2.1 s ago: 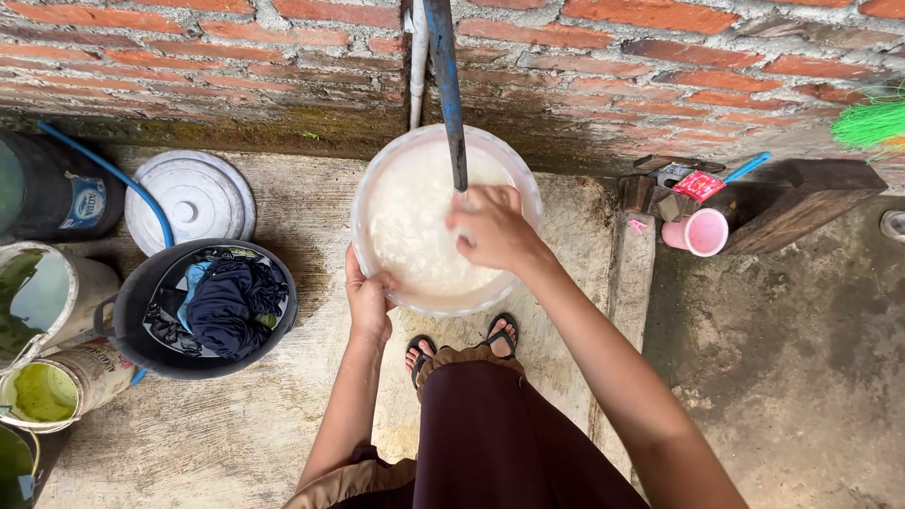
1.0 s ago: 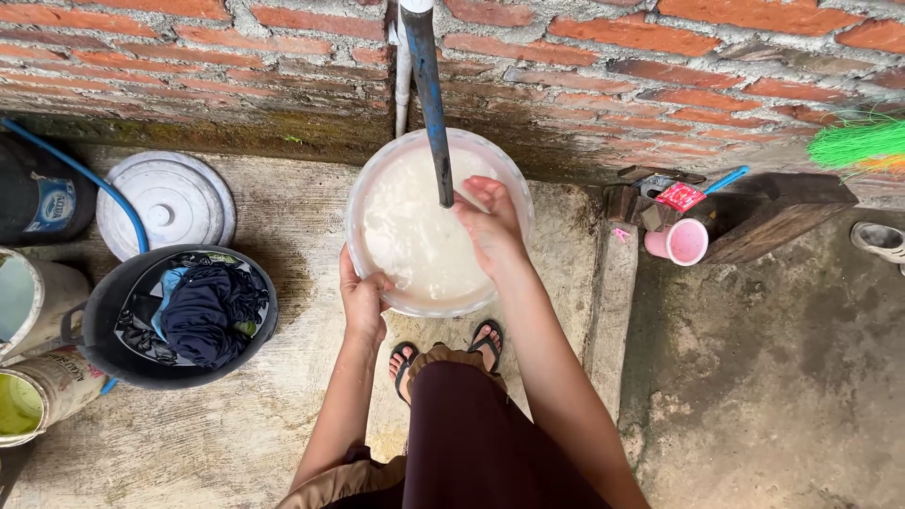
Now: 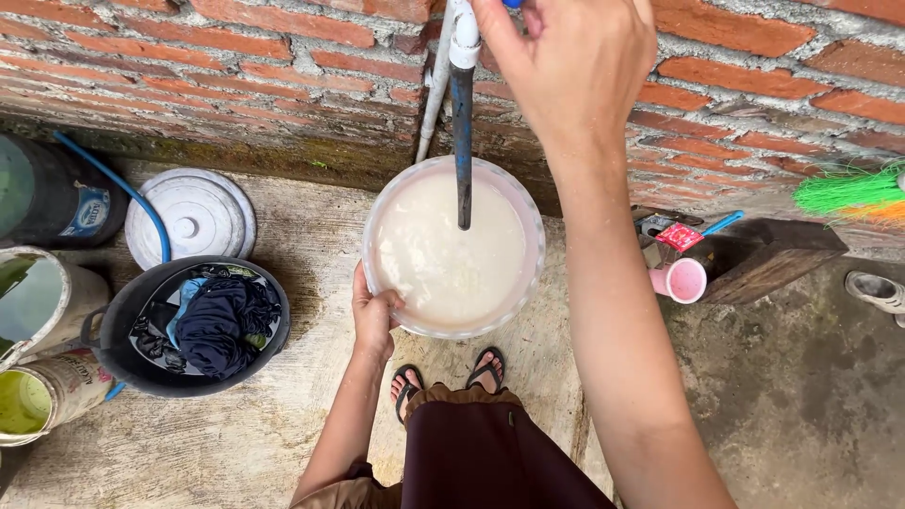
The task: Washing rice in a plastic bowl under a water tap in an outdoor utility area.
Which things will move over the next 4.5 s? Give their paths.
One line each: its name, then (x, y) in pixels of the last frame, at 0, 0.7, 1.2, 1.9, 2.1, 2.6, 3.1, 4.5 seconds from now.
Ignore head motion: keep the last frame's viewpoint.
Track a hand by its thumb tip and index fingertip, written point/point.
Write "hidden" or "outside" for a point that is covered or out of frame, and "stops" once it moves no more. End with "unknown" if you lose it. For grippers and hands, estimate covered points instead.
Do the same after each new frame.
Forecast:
translucent plastic bowl of rice: (454, 247) (450, 256) (451, 255) (442, 295) (445, 318) (444, 407) (440, 471) (454, 497)
blue tap handle: (512, 4) (478, 3) outside outside outside outside outside hidden
left hand: (397, 305)/(377, 253) (399, 312)/(377, 262) (398, 312)/(371, 263) (390, 340)/(363, 302) (397, 372)/(363, 335) (391, 491)/(353, 473) outside outside
right hand: outside/(526, 16) outside/(482, 8) (501, 187)/(527, 154) (486, 240)/(483, 226) (486, 257)/(481, 244) (456, 314)/(461, 308) (439, 375)/(438, 367) (442, 402)/(439, 396)

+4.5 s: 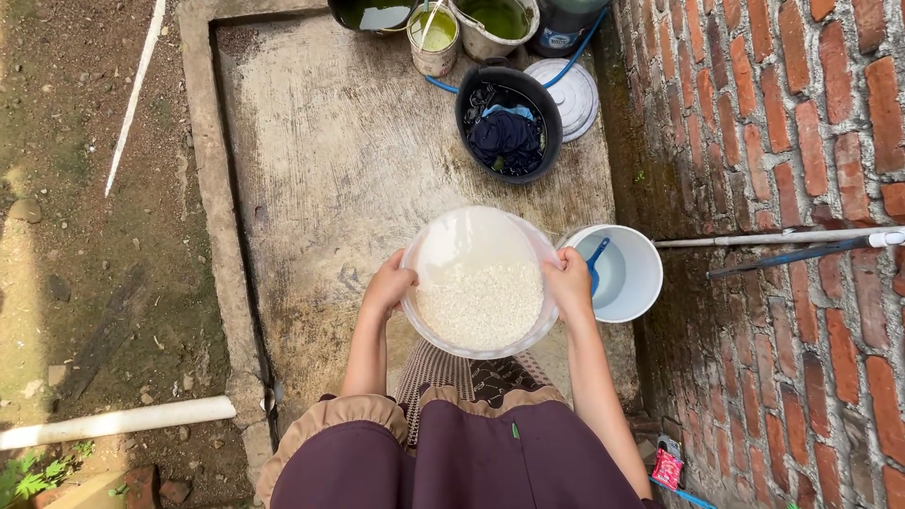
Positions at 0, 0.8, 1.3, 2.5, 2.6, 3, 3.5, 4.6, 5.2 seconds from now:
translucent plastic bowl of rice: (479, 283) (481, 286) (481, 288) (481, 293) (481, 294) (481, 296) (482, 295) (537, 285) (569, 300)
left hand: (413, 283)/(416, 252) (413, 286)/(416, 254) (413, 287)/(415, 257) (414, 289)/(417, 268) (414, 289)/(418, 268) (414, 289)/(419, 273) (416, 286)/(420, 273) (487, 249)/(494, 221) (543, 252)/(554, 232)
right hand: (546, 263)/(549, 260) (547, 269)/(549, 266) (545, 270)/(549, 270) (546, 278)/(549, 276) (546, 278)/(549, 277) (546, 280)/(551, 277) (548, 282)/(554, 279) (594, 306)/(602, 299) (608, 341)/(616, 335)

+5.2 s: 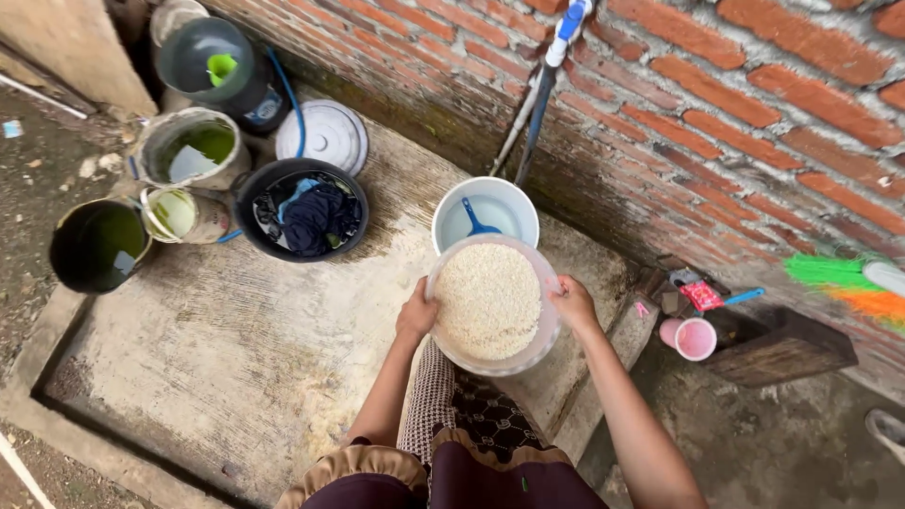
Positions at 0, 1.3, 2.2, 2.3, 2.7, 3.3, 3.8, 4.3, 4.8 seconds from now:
translucent plastic bowl of rice: (493, 304) (502, 226) (505, 213) (504, 210) (500, 217) (504, 218) (497, 217) (498, 222) (486, 216)
blue tap handle: (570, 21) hidden hidden hidden hidden (563, 27) (596, 10) (596, 10) hidden
left hand: (438, 299)/(428, 274) (455, 230)/(455, 214) (460, 232)/(453, 208) (461, 232)/(455, 207) (459, 234)/(454, 211) (456, 235)/(450, 209) (451, 233)/(447, 210) (448, 237)/(446, 211) (439, 237)/(434, 205)
right hand: (549, 295)/(549, 284) (556, 211)/(561, 201) unknown

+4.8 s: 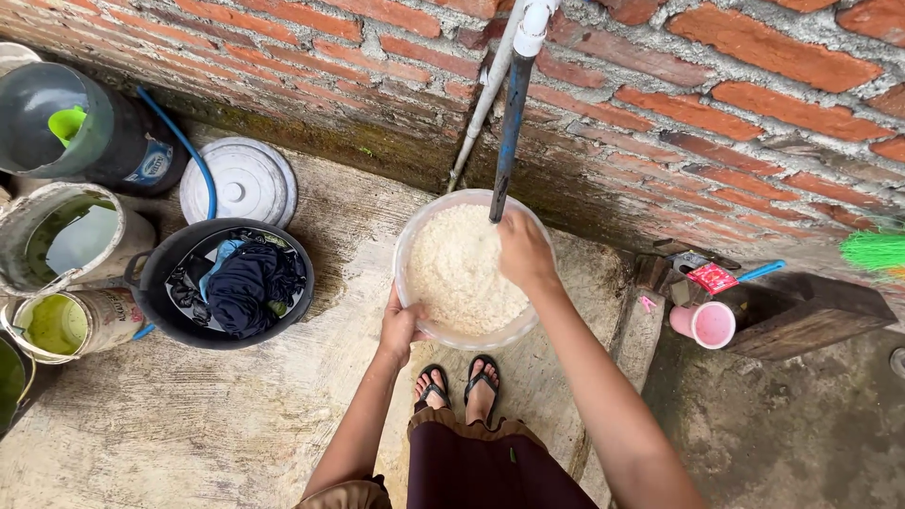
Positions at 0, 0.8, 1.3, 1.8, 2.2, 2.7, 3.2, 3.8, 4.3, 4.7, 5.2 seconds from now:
translucent plastic bowl of rice: (474, 270) (477, 274) (472, 268) (466, 271) (484, 271) (471, 267) (455, 253) (464, 262) (470, 263) (462, 262) (475, 264)
left hand: (422, 313)/(405, 270) (422, 320)/(405, 271) (420, 318)/(399, 271) (418, 322)/(399, 276) (432, 323)/(416, 279) (420, 321)/(397, 276) (409, 310)/(385, 264) (415, 316)/(398, 270) stops
right hand: (505, 246)/(492, 228) (448, 267)/(448, 235) (486, 265)/(480, 253) (474, 329)/(463, 316) (461, 278)/(443, 240) (488, 259)/(478, 244) (466, 309)/(460, 304) (455, 312)/(426, 272) (469, 284)/(461, 233) (438, 314)/(432, 265) (459, 287)/(467, 229)

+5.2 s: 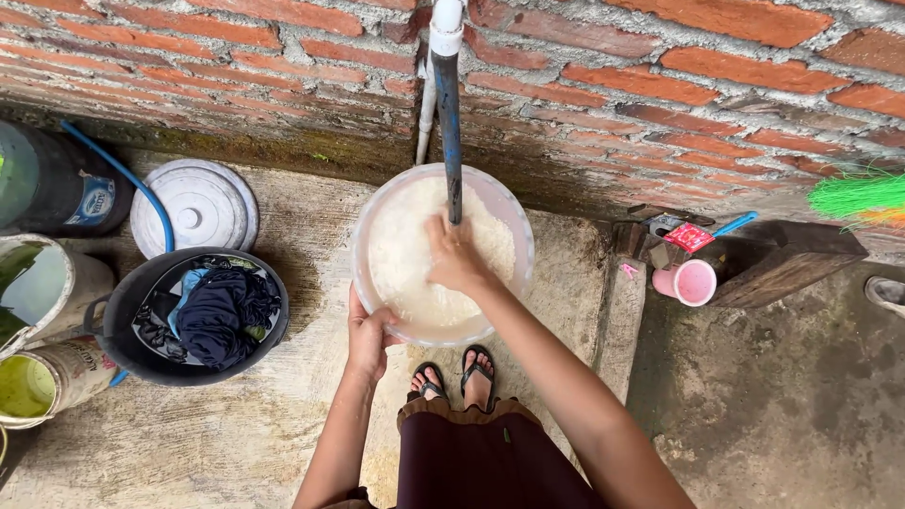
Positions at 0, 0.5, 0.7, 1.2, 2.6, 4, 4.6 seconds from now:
blue tap handle: hidden hidden hidden hidden hidden outside (450, 18)
right hand: (432, 280)/(430, 219) (446, 291)/(422, 281) (455, 283)/(472, 269) (420, 284)/(403, 212) (397, 254)/(402, 236) (436, 60)/outside outside/(465, 28)

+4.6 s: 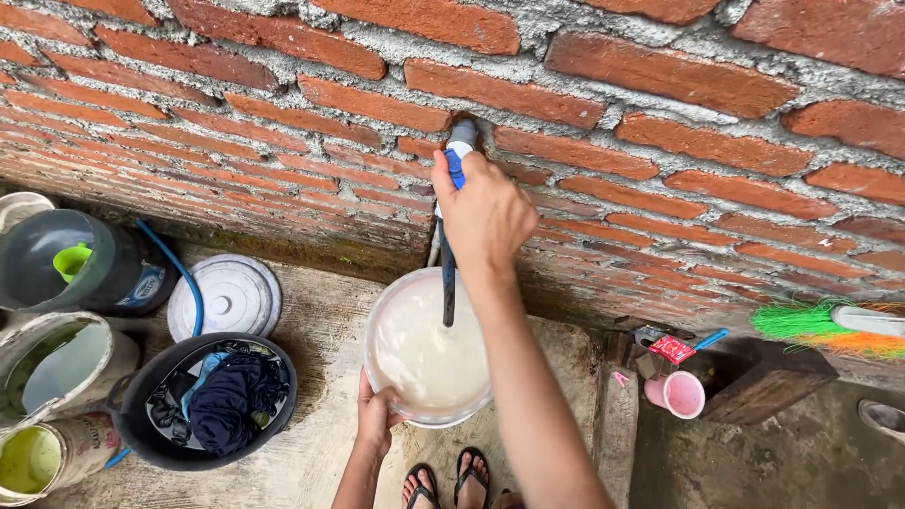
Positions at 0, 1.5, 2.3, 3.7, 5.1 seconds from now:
translucent plastic bowl of rice: (433, 345) (408, 372) (370, 487) outside outside
blue tap handle: (455, 167) (476, 146) (476, 146) hidden hidden
left hand: (395, 397)/(380, 355) (359, 423)/(342, 387) outside outside outside
right hand: (440, 156)/(465, 176) (459, 324)/(463, 311) (399, 395)/(407, 393) outside outside

